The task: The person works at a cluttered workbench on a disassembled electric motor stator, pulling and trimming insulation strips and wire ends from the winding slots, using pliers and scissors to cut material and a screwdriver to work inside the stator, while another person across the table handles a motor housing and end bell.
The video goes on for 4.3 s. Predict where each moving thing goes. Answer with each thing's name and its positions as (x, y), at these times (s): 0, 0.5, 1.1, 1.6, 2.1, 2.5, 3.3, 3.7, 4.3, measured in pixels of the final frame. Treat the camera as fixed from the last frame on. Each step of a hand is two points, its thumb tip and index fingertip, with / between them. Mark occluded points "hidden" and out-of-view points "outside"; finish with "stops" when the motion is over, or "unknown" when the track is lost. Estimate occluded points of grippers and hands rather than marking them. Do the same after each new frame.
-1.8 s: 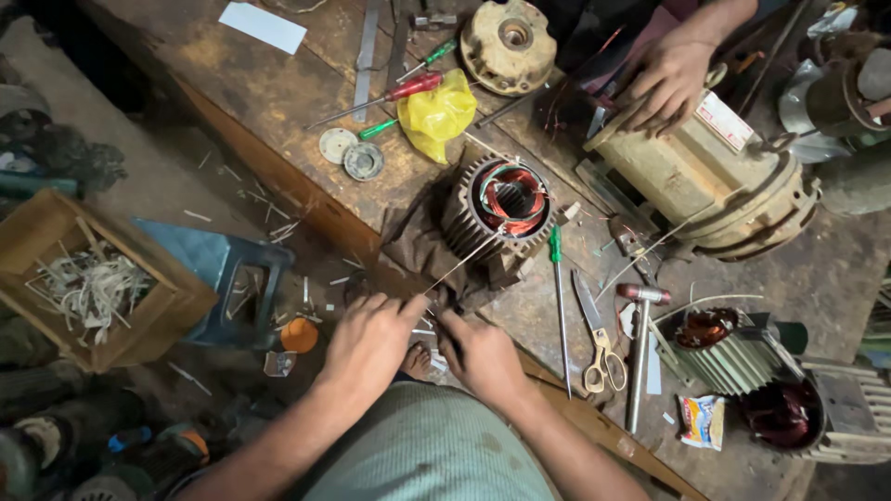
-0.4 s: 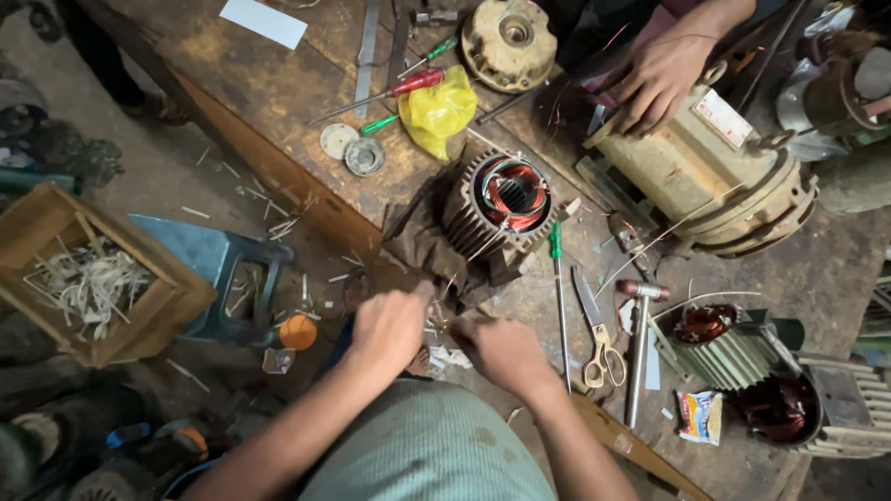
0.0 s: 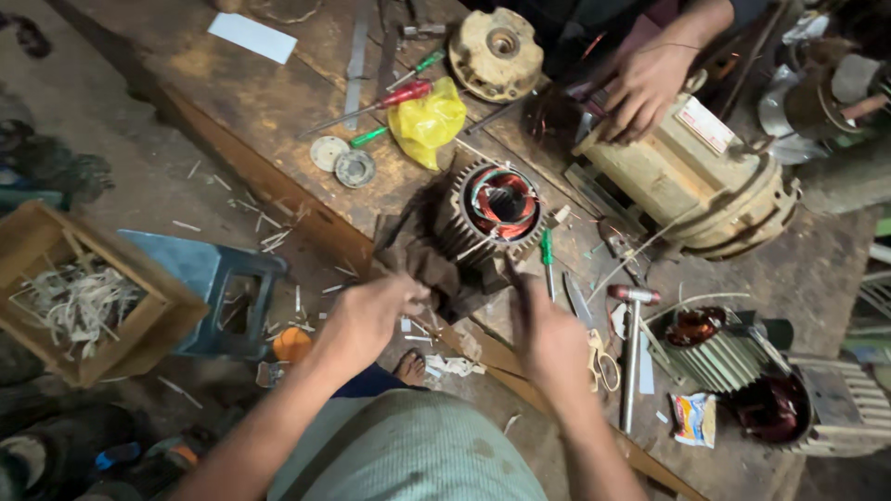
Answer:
small dark scraping blade: (514, 274) (460, 296) (465, 301) (433, 316) hidden hidden (434, 323) (436, 320) (438, 316)
left hand: (403, 308)/(419, 289) (394, 329)/(415, 306) (428, 325)/(437, 326) (388, 319)/(407, 299) (400, 319)/(399, 318) (380, 322)/(408, 304) (400, 330)/(412, 304) (392, 311)/(413, 295) (390, 329)/(406, 308)
right hand: (512, 304)/(525, 291) (453, 317)/(456, 299) (463, 314)/(469, 299) (463, 321)/(451, 296) (477, 312)/(484, 302) (442, 321)/(448, 310) (437, 330)/(439, 312) (472, 298)/(481, 281) (443, 326)/(445, 300)

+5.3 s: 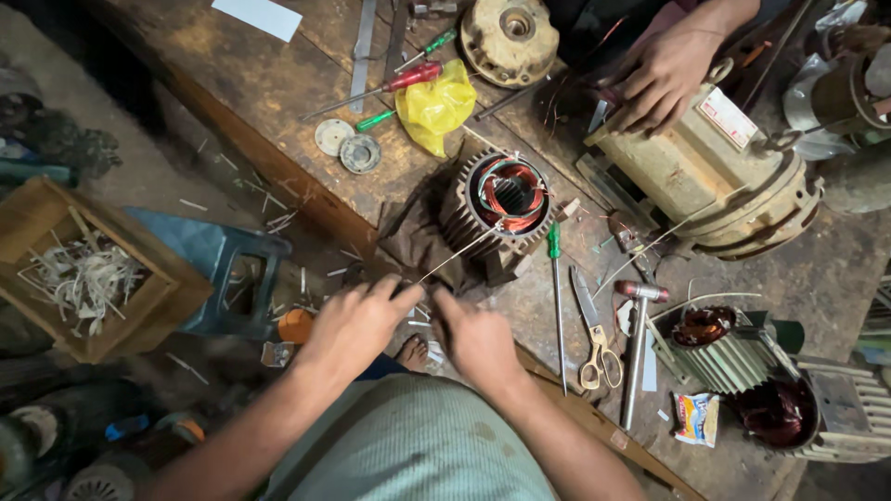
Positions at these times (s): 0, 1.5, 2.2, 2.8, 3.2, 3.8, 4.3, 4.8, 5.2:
finned motor stator with copper windings: (501, 202) (501, 202) (501, 202) (501, 202) (501, 202) (499, 209) (461, 221) stops
small dark scraping blade: (436, 309) (427, 326) (435, 305) (544, 326) hidden hidden hidden hidden hidden
left hand: (384, 313)/(409, 292) (391, 317)/(405, 295) (386, 311)/(406, 294) (357, 207)/(355, 211) (446, 173)/(454, 169) (512, 148)/(523, 175) (413, 184)/(425, 180) (426, 275)/(408, 229) (444, 286)/(405, 226)
right hand: (440, 314)/(443, 283) (429, 321)/(433, 294) (439, 306)/(448, 284) (533, 328)/(539, 316) (576, 320)/(611, 305) (482, 315)/(517, 306) (521, 259)/(536, 238) (544, 203)/(555, 178) (544, 261)/(532, 250)

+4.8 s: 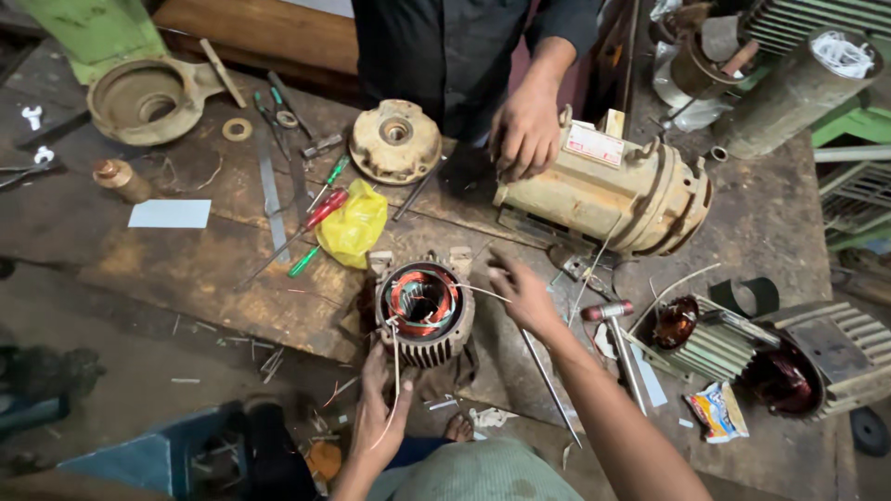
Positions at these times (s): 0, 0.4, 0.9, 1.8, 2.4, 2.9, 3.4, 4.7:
left hand: (408, 379)/(376, 341) (430, 381)/(371, 340) (443, 378)/(382, 342) (440, 339)/(447, 326) (449, 339)/(466, 311) (466, 341)/(473, 327) stops
right hand: (486, 267)/(488, 239) (509, 320)/(498, 311) (505, 327)/(493, 310) (464, 361)/(462, 367) (439, 376)/(445, 372) (450, 389)/(469, 363) (479, 360)/(486, 345) (479, 349)/(484, 348)

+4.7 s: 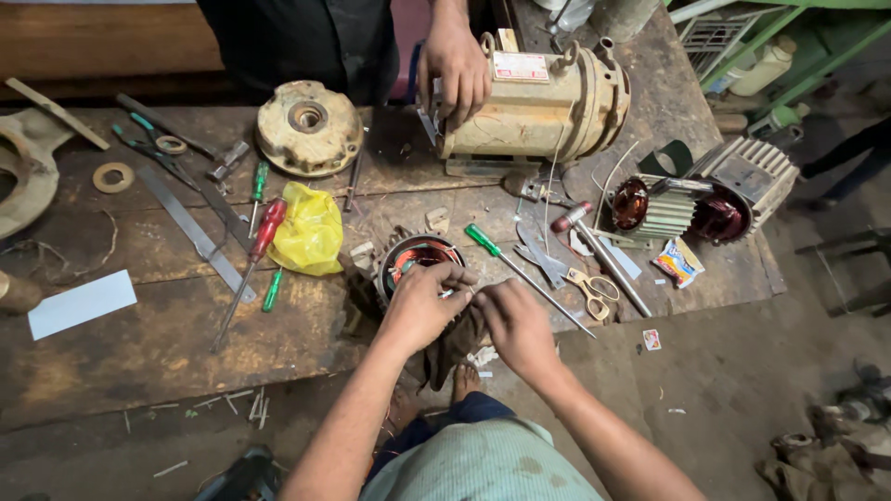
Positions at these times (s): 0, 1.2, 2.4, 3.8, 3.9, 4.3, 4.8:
small dark scraping blade: hidden (493, 313) (487, 300) hidden hidden (500, 335) hidden
left hand: (469, 294)/(468, 280) (469, 296)/(468, 281) (472, 296)/(472, 281) (476, 294)/(474, 281) (475, 295)/(471, 280) (429, 341)/(427, 330) (353, 357)/(349, 348)
right hand: (482, 298)/(484, 295) (498, 304)/(501, 307) (495, 312)/(497, 297) (521, 319)/(514, 323) (526, 322)/(518, 327) (517, 337)/(516, 331) (493, 341)/(499, 288)

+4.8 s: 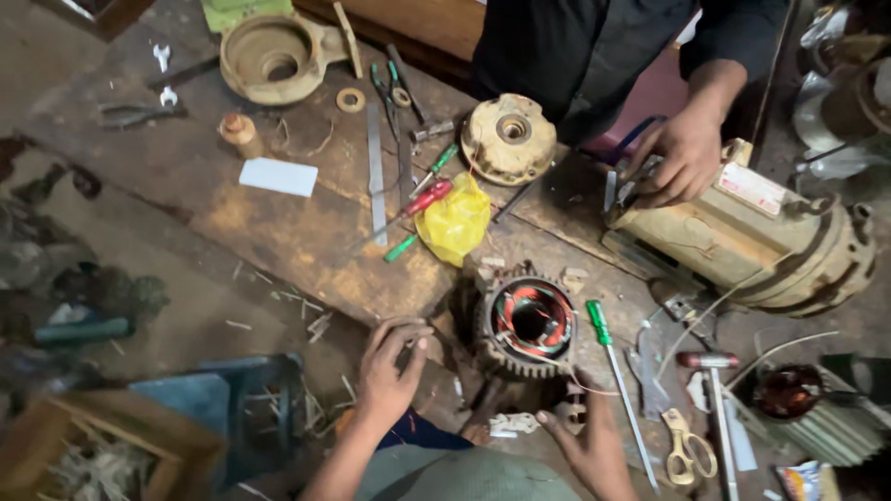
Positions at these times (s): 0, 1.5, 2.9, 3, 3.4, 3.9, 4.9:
finned motor stator with copper windings: (528, 324) (533, 345) (519, 323) stops
green-handled long-nose pliers: (386, 99) outside (651, 474) (628, 467) (610, 456) (534, 405) (525, 404)
left hand: (422, 342)/(424, 332) outside (515, 410)/(492, 398) (519, 406)/(505, 397) (520, 397)/(520, 400) (510, 411)/(496, 407) (498, 399)/(489, 386)
right hand: (545, 418)/(581, 374) (489, 390)/(567, 365) outside/(606, 456) (609, 487)/(599, 448) (599, 480)/(603, 450) (550, 444)/(537, 387) (521, 431)/(533, 423)

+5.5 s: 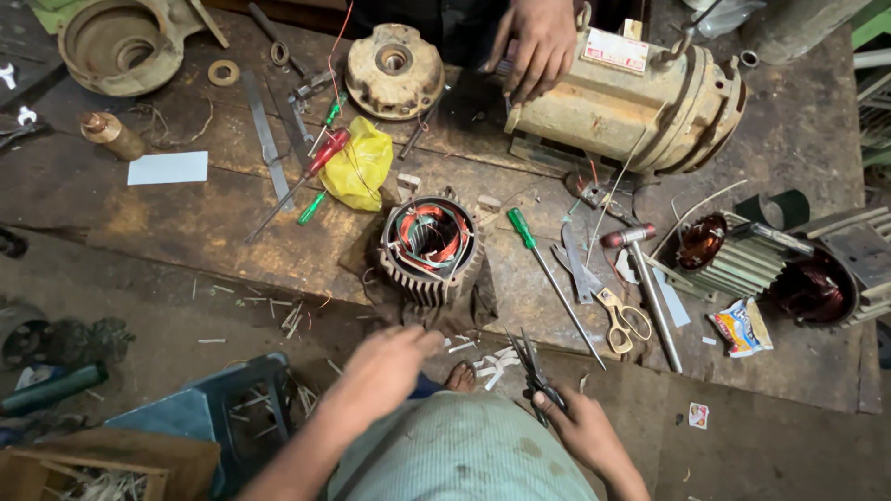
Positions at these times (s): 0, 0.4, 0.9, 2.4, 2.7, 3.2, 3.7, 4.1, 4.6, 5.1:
green-handled long-nose pliers: (539, 381) (547, 381) (540, 382) (425, 343) (288, 243) (295, 213) (294, 233) (252, 234) (270, 243) (272, 197)
left hand: (428, 349)/(437, 344) (289, 186)/(283, 177) unknown
right hand: (536, 396)/(542, 394) (527, 381)/(537, 368) (523, 380)/(530, 371) (453, 403)/(467, 372) (477, 384)/(483, 356) (555, 404)/(545, 387) (536, 396)/(529, 383) (534, 371)/(525, 363) (661, 375)/(679, 365) (627, 398)/(627, 380)

